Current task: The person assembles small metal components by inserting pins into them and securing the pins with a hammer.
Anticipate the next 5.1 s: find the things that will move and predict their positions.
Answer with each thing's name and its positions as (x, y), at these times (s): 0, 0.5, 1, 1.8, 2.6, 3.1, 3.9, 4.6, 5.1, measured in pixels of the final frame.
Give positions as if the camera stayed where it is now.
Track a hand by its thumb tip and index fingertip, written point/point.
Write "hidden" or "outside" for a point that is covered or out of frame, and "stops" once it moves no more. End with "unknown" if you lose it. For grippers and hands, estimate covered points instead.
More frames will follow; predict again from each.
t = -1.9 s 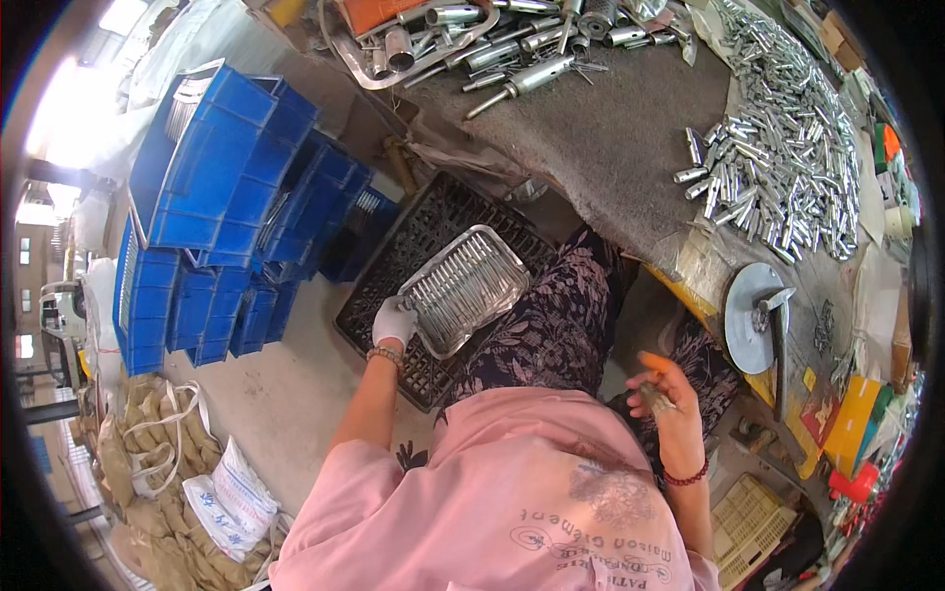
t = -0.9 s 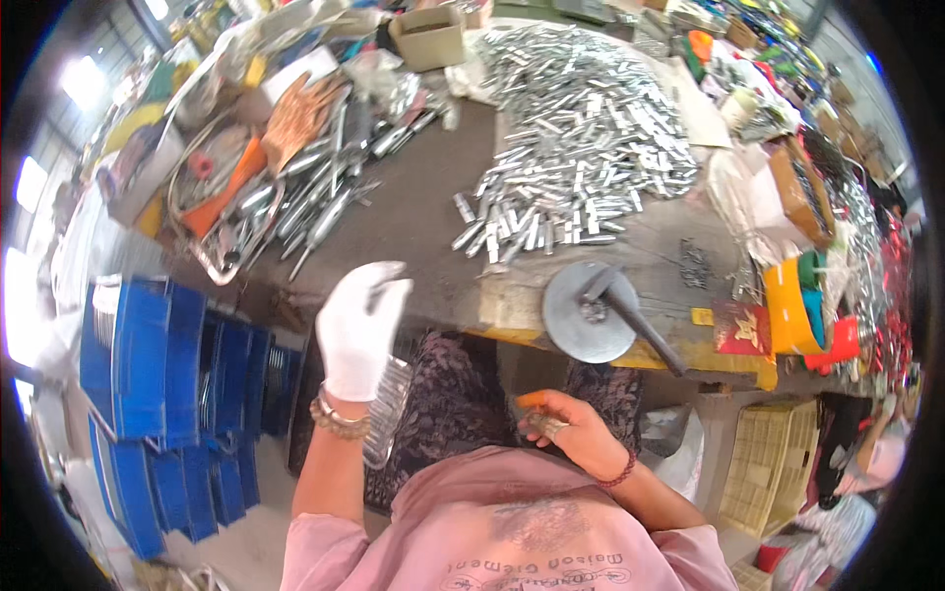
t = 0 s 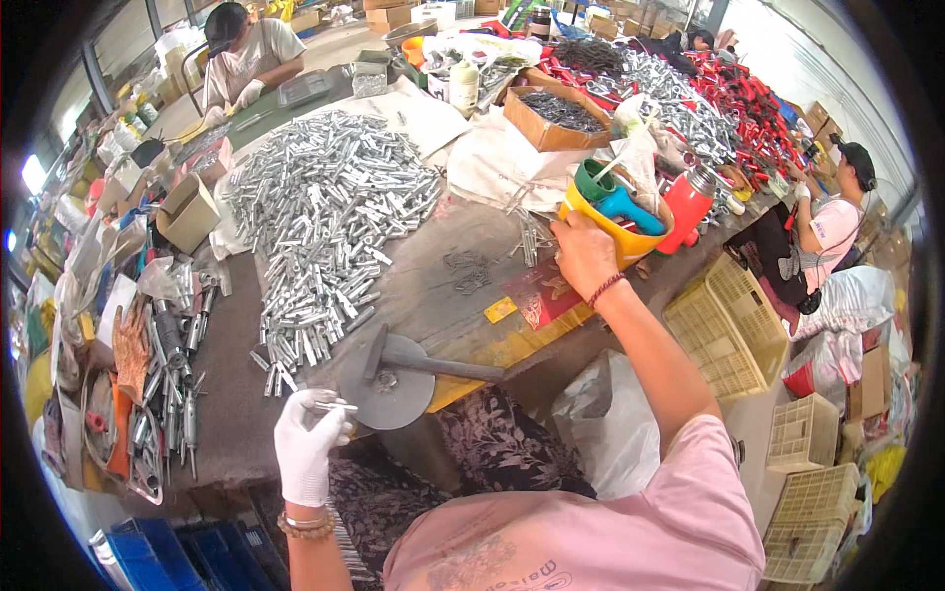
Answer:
silver slotted metal cylinder: (335, 406) (369, 407) (364, 408) hidden (375, 412) stops
thin steel rod: hidden (507, 244) (486, 266) (396, 315) (402, 403) (399, 403) (397, 404) (407, 401) (408, 399)
thin steel rod: hidden hidden (476, 282) hidden (457, 326) stops
left hand: (337, 410)/(331, 397) (369, 414)/(363, 402) (372, 417)/(367, 404) (366, 414)/(363, 404) (374, 421)/(370, 410) (377, 425)/(369, 408) (376, 431)/(368, 415) stops
right hand: (562, 246)/(553, 233) (528, 262)/(522, 257) (520, 278)/(502, 260) (440, 324)/(427, 307) (424, 398)/(416, 394) (429, 405)/(418, 400) (422, 400)/(411, 396) (477, 314)/(470, 303) (473, 296)/(476, 284)

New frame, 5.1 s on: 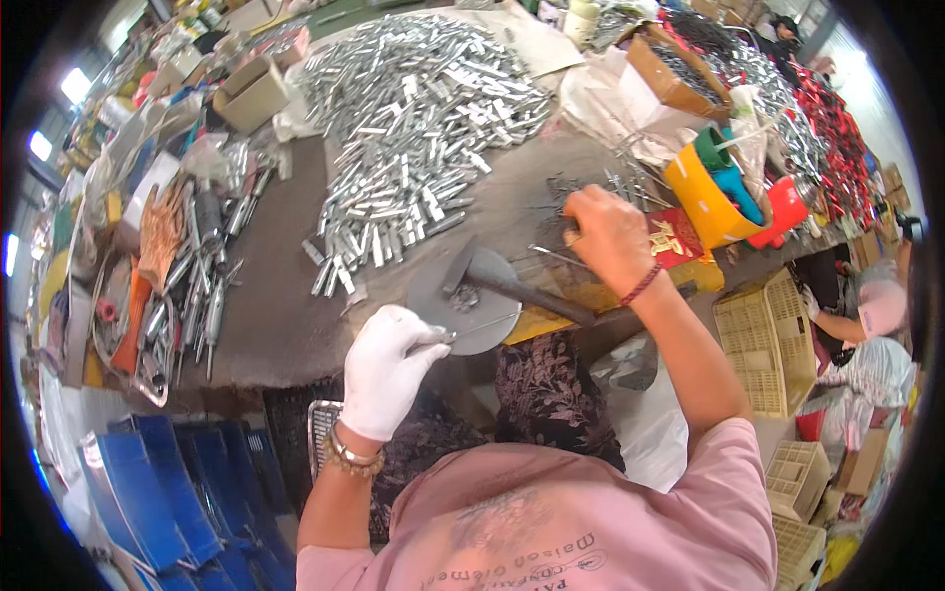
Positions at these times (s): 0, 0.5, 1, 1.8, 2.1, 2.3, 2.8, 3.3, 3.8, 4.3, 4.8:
dark metal hammer: (520, 291) (520, 291) (520, 291) (520, 291) (520, 291) (520, 291) (520, 291) (505, 281) (496, 344) (504, 321) (505, 287)
thin steel rod: (481, 327) (479, 331) (476, 328) (472, 332) (471, 333) (470, 334) (480, 330) (490, 326) (496, 328) (479, 326) (484, 359)
right hand: (568, 232)/(575, 219) (486, 346)/(478, 319) (484, 336)/(458, 304) (472, 336)/(414, 295) (472, 333)/(418, 303) (476, 331)/(431, 299) (469, 333)/(411, 306) (541, 302)/(514, 253) (540, 369)/(488, 345) (543, 349)/(502, 309) (503, 377)/(502, 355)

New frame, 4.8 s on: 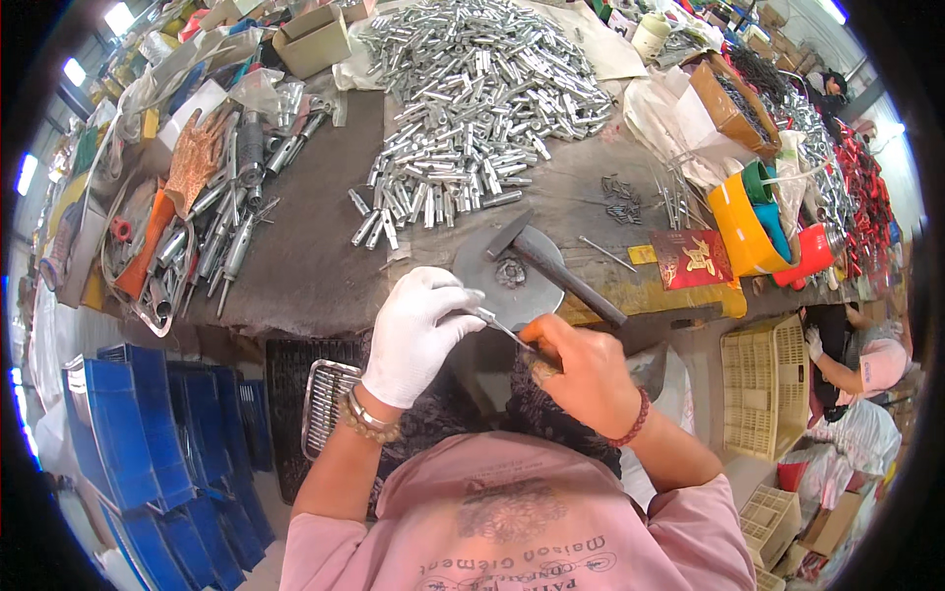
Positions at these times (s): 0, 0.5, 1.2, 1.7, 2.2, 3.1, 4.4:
thin steel rod: (517, 338) (484, 368) hidden hidden hidden hidden hidden
thin steel rod: (607, 254) (607, 254) (607, 254) (607, 254) (607, 254) (596, 250) (520, 298)
silver slotted metal cylinder: hidden hidden hidden hidden hidden (384, 238) (484, 293)
left hand: (471, 321)/(474, 294) (464, 343)/(434, 301) (325, 457)/(312, 454) (309, 442)/(303, 449) (322, 309)/(309, 294) (388, 248)/(373, 243) (473, 305)/(477, 288)
right hand: (532, 360)/(536, 338) (498, 403)/(489, 378) (494, 403)/(470, 368) (499, 402)/(476, 375) (497, 418)/(465, 389) (601, 270)/(604, 255) (540, 314)/(542, 310)

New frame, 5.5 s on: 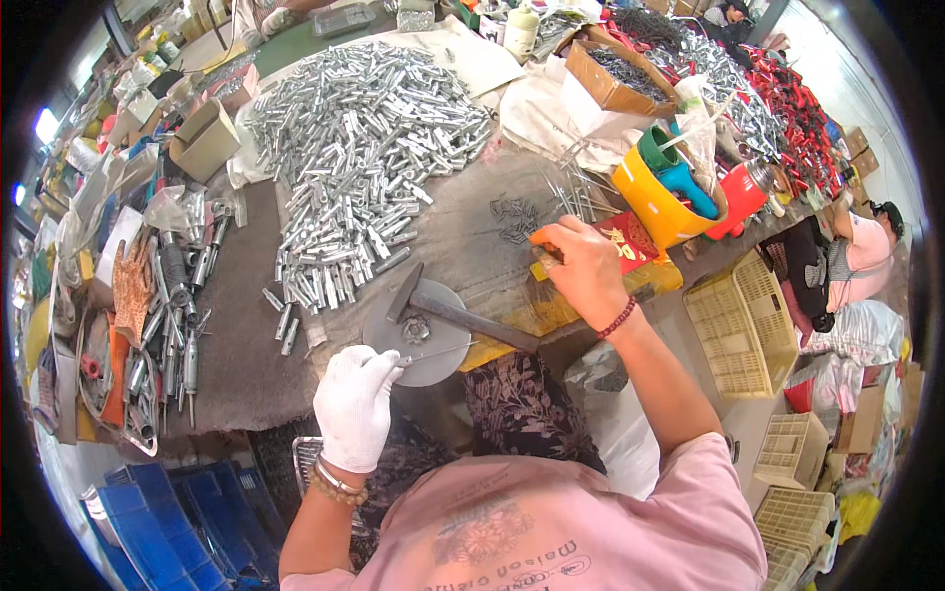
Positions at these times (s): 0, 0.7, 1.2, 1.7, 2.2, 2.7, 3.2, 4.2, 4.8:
right hand: (544, 257)/(542, 243) (475, 317)/(471, 297) (439, 369)/(429, 352) (446, 364)/(436, 346) (448, 373)/(431, 360) (447, 378)/(433, 364) (442, 358)/(426, 350) (425, 367)/(428, 362) (426, 361)/(422, 357)

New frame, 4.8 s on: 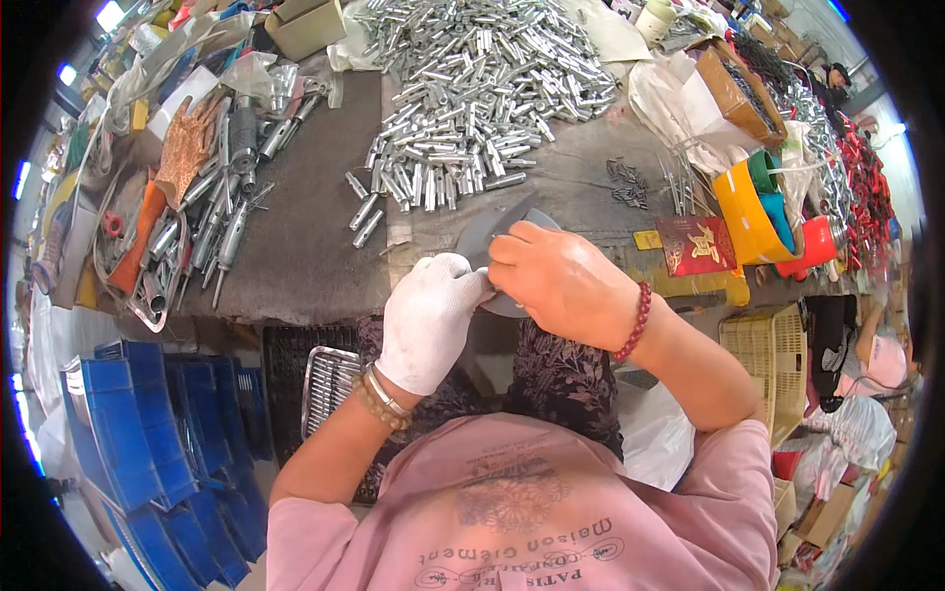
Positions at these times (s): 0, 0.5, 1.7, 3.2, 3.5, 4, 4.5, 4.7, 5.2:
right hand: (515, 293)/(513, 287) (520, 296)/(513, 278) (508, 282)/(476, 233) (517, 278)/(492, 249) (551, 281)/(539, 214) (529, 274)/(509, 215) (525, 279)/(500, 226) (520, 277)/(495, 228) (518, 283)/(474, 252)

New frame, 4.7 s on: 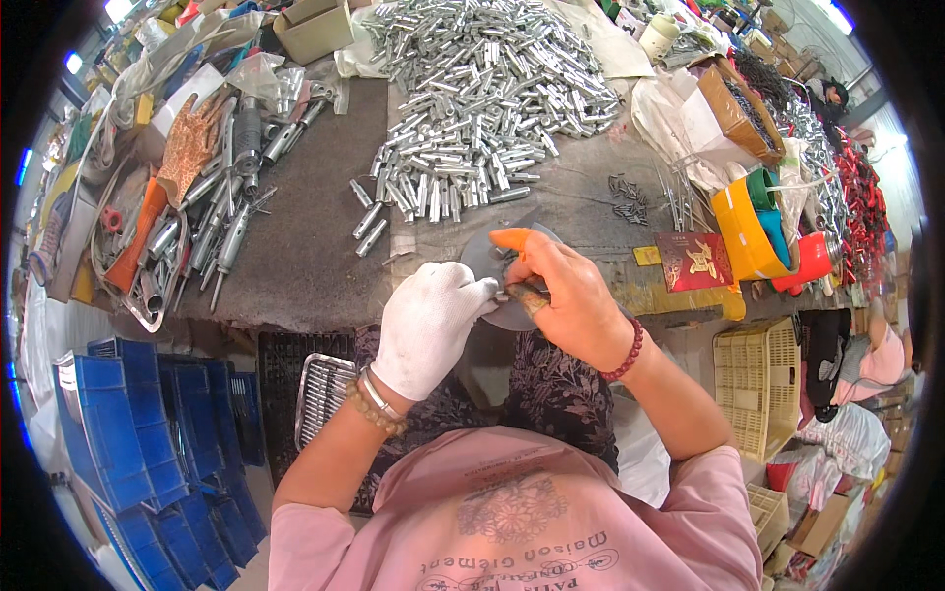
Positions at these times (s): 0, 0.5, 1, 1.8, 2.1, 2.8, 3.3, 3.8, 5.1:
dark metal hammer: (511, 254) (511, 254) (511, 254) (577, 257) (556, 299) (572, 263) (564, 253) stops
right hand: (521, 290)/(498, 241) (520, 296)/(477, 265) (511, 299)/(479, 266) (590, 289)/(583, 245) (580, 337)/(549, 296) (590, 290)/(569, 239) (573, 305)/(569, 294) (574, 313)/(569, 301) (560, 315)/(555, 298)

